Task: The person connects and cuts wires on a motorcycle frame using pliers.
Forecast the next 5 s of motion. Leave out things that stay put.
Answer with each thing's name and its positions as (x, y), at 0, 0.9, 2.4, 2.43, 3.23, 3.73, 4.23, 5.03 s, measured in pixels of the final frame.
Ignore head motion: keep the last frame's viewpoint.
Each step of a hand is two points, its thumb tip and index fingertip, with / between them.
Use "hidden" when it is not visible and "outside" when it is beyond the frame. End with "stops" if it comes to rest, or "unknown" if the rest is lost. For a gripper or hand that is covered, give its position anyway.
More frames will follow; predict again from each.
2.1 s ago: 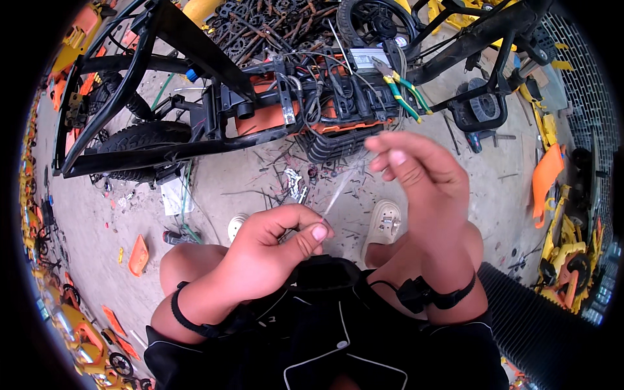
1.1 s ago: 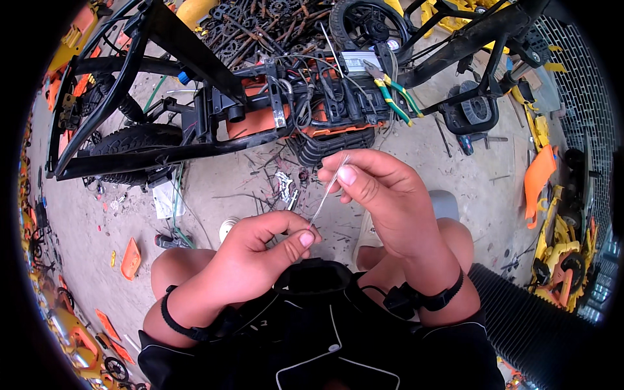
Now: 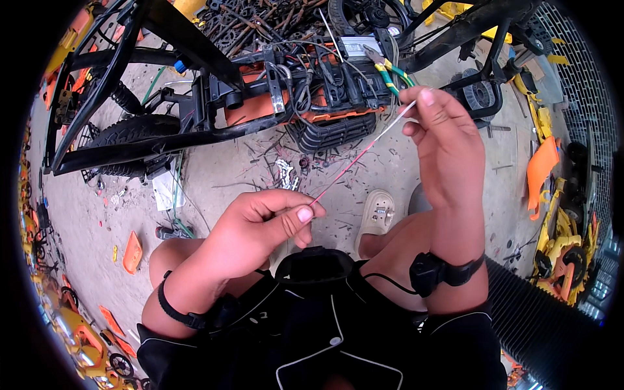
thin red wire with stripped end: (359, 158) (382, 162) (385, 180) (385, 180) (389, 164) stops
left hand: (310, 213)/(320, 216) (303, 212)/(320, 217) (305, 259)/(310, 262) (304, 259)/(308, 262) (293, 253)/(287, 256) (289, 245)/(286, 246) (294, 250)/(290, 243) (290, 247)/(269, 240)
right hand: (428, 95)/(410, 92) (498, 94)/(488, 88) (476, 89)/(467, 88) (475, 89)/(466, 87) (470, 87)/(459, 86) (476, 91)/(462, 90) (485, 94)/(470, 92) (484, 97)/(469, 94)

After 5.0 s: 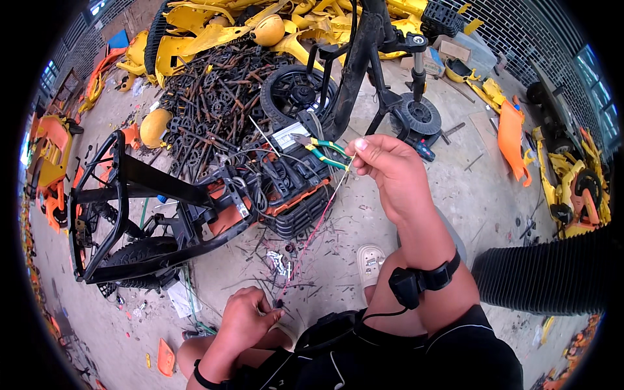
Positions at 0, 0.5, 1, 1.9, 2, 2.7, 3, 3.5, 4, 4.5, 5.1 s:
thin red wire with stripped end: (315, 232) (290, 231) (291, 247) (288, 260) (288, 262) (291, 264) (290, 264) (293, 265) (294, 270) (293, 274) (289, 270)
left hand: (282, 315)/(263, 314) (297, 300)/(275, 259) (299, 274)/(307, 257) (298, 281)/(299, 276) (299, 282)/(298, 278) (305, 288)/(295, 286) (303, 284)/(293, 282) (288, 277)/(308, 279) (301, 291)/(303, 288) (304, 294)/(298, 293) (304, 288)/(290, 289)
right hand: (360, 142)/(349, 147) (313, 195)/(304, 200) (291, 220)/(281, 227) (284, 218)/(278, 222) (283, 219)/(277, 224) (287, 229)/(283, 229) (289, 228)/(286, 228) (294, 214)/(288, 216) (292, 220)/(285, 222) stops

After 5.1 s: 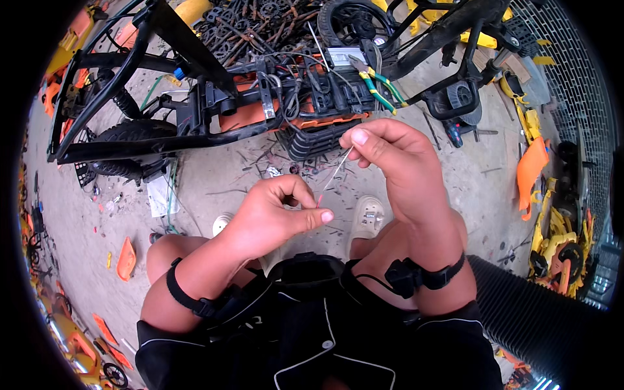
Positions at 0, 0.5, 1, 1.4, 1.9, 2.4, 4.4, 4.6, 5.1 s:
thin red wire with stripped end: (324, 190) (311, 175) (321, 177) (321, 176) (326, 182) (326, 188) (336, 186) (335, 188) (338, 195)
left hand: (327, 218)/(309, 214) (299, 185)/(288, 186) (301, 182)/(322, 182) (305, 190)/(323, 202) (318, 208)/(324, 209) (318, 213)/(315, 209) (319, 206)/(324, 214) (319, 210)/(320, 211) (322, 221)/(321, 214)
right hand: (357, 134)/(347, 136) (359, 124)/(348, 128) (364, 121)/(350, 125) unknown

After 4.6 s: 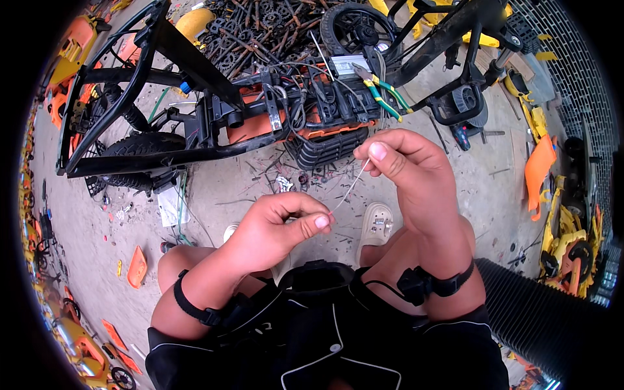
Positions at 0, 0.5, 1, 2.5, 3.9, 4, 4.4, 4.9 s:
left hand: (326, 222)/(328, 223) (329, 232)/(328, 225) (325, 235)/(321, 227) (329, 229)/(333, 237) (333, 246)/(324, 235) (333, 246)/(323, 235) (331, 239)/(319, 229) (328, 226)/(313, 222)
right hand: (373, 148)/(362, 148) (372, 160)/(362, 158) (357, 191)/(350, 182) (372, 162)/(363, 158) (365, 176)/(357, 171) (364, 176)/(356, 172) (365, 175)/(359, 171) (365, 159)/(356, 161)

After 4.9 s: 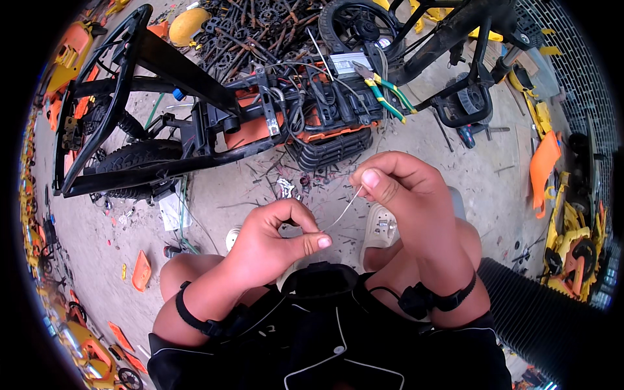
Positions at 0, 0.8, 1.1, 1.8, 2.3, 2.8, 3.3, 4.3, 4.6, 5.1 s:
thin red wire with stripped end: (337, 219) (316, 188) (316, 192) (320, 207) (322, 211) (319, 215) (316, 214) (324, 212) (321, 214) (329, 215)
left hand: (328, 243)/(312, 238) (311, 220)/(299, 219) (311, 219)/(299, 217) (312, 223)/(326, 224) (318, 235)/(320, 228) (319, 236)/(311, 231) (318, 232)/(301, 230) (318, 233)/(314, 228) (317, 232)/(309, 228) (320, 235)/(333, 231)
right hand: (366, 176)/(357, 176) (367, 151)/(351, 147) (315, 203)/(301, 195) (325, 187)/(314, 187) (327, 193)/(318, 195) (324, 199)/(318, 199) (326, 198)/(319, 200) unknown

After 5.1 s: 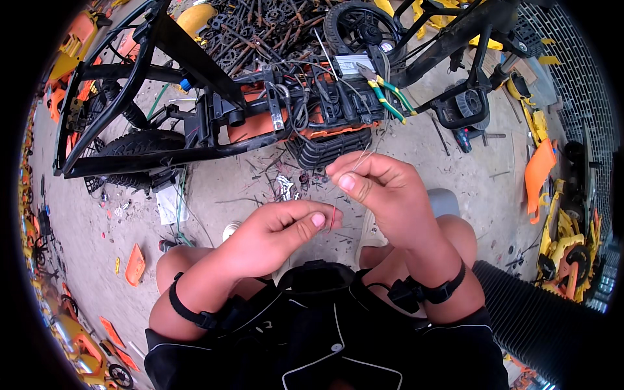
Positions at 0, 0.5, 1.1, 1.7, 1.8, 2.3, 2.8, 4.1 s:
left hand: (326, 222)/(338, 219) (326, 234)/(319, 230) (328, 225)/(333, 225) (325, 232)/(320, 226) (326, 232)/(320, 227) (330, 236)/(310, 227) (327, 228)/(335, 230) (324, 221)/(306, 219)

